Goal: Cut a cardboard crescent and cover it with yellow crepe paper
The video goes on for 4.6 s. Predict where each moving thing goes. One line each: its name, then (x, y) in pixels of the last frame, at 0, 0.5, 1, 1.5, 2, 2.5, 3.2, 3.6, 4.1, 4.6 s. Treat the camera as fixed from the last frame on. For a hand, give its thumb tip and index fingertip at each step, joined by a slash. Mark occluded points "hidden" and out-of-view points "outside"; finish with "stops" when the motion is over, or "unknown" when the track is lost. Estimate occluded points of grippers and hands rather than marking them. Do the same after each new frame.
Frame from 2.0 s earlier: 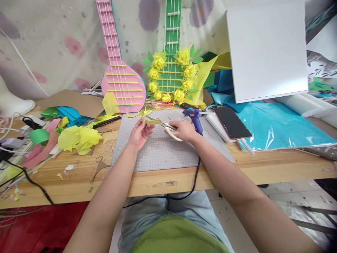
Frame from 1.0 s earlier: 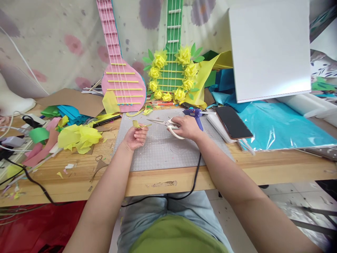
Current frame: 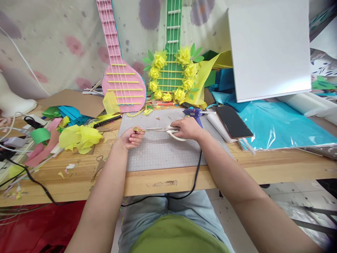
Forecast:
yellow paper-covered cardboard crescent: (138, 129) (138, 132) (135, 132) (134, 131) (136, 134) (135, 133) (145, 130) (154, 122) (141, 116) (143, 118)
white-handled scissors: (167, 130) (167, 132) (165, 133) (166, 130) (165, 134) (165, 132) (166, 122) (170, 118) (166, 127) (166, 128)
left hand: (144, 129)/(136, 132) (144, 131)/(136, 133) (143, 131)/(135, 133) (142, 130)/(134, 133) (145, 132)/(136, 134) (144, 131)/(136, 134) (151, 132)/(144, 134) (157, 129)/(159, 129) (146, 123)/(145, 123) (146, 124)/(145, 124)
right hand: (172, 133)/(175, 132) (170, 135)/(175, 134) (170, 135)/(174, 135) (169, 134)/(175, 133) (169, 137)/(174, 135) (168, 135)/(174, 134) (158, 134)/(162, 130) (160, 128)/(167, 125) (165, 132)/(172, 128) (165, 133)/(173, 130)

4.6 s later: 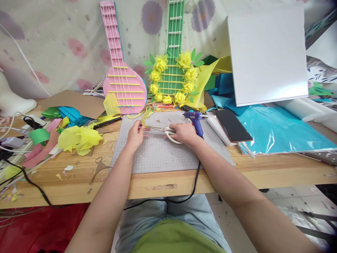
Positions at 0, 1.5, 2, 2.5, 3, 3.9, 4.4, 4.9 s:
right hand: (165, 135)/(173, 132) (163, 134)/(171, 131) (162, 134)/(170, 132) (162, 134)/(169, 132) (160, 135)/(168, 133) (166, 128)/(173, 128) (169, 131)/(173, 126) (195, 136)/(202, 145)

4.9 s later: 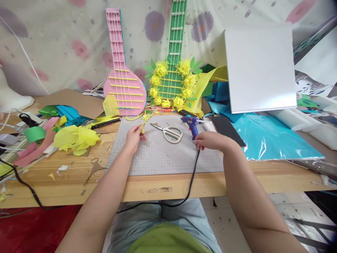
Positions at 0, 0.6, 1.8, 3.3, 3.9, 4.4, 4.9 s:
yellow paper-covered cardboard crescent: (144, 124) (147, 126) (147, 131) (147, 131) (147, 131) (148, 125) (142, 122)
blue hot glue gun: (192, 124) (192, 112) (164, 130) (163, 131) (166, 129) (191, 117) (188, 120)
right hand: (191, 140)/(198, 149) (184, 118)/(184, 119) (161, 135)/(163, 133) (161, 136)/(162, 132) (162, 134)/(164, 133) (186, 119)/(189, 122) (186, 131)/(196, 130)

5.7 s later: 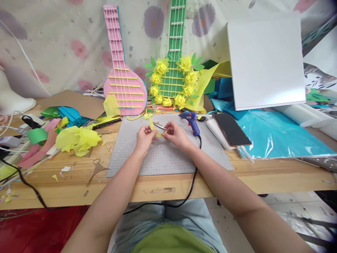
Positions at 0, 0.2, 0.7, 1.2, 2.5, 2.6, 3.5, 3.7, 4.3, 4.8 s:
yellow paper-covered cardboard crescent: (153, 129) (153, 132) (154, 131) (154, 132) (158, 131) (158, 131) (148, 123) stops
blue hot glue gun: (191, 120) (191, 120) (191, 120) (191, 120) (191, 120) (191, 120) (190, 117) (191, 116) (172, 127) (171, 127)
left hand: (159, 129)/(154, 128) (154, 124)/(151, 126) (156, 129)/(149, 129) (155, 127)/(145, 126) (154, 131)/(153, 130) (156, 134)/(155, 132) (147, 126)/(148, 125) stops
right hand: (162, 134)/(165, 129) (162, 135)/(165, 130) (163, 135)/(167, 130) (163, 136)/(166, 131) (172, 128)/(166, 129) (172, 127)/(167, 129) (185, 121)/(189, 122) (185, 121)/(183, 124) (167, 132)/(173, 137) (167, 133)/(173, 138)

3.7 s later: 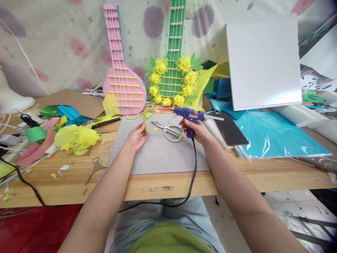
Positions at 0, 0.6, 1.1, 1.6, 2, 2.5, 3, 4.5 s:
blue hot glue gun: (190, 116) (171, 126) (170, 126) (170, 126) (171, 125) (172, 124) (170, 127) (190, 119)
right hand: (183, 121)/(182, 124) (166, 132)/(171, 136) (165, 133)/(172, 137) (165, 132)/(172, 137) (165, 132)/(172, 136) (166, 130)/(173, 135) (165, 133)/(172, 137) (186, 126)/(194, 123)

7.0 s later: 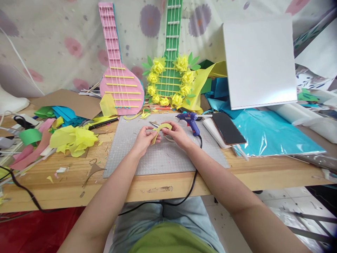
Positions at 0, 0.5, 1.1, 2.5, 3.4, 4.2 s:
left hand: (159, 132)/(154, 129) (164, 134)/(155, 129) (159, 134)/(153, 128) (154, 124)/(157, 129) (157, 133)/(162, 128) (157, 134)/(161, 128)
right hand: (162, 129)/(163, 126) (164, 125)/(165, 127) (166, 123)/(165, 129) (164, 128)/(158, 127) (163, 124)/(163, 123) (163, 127)/(165, 122)

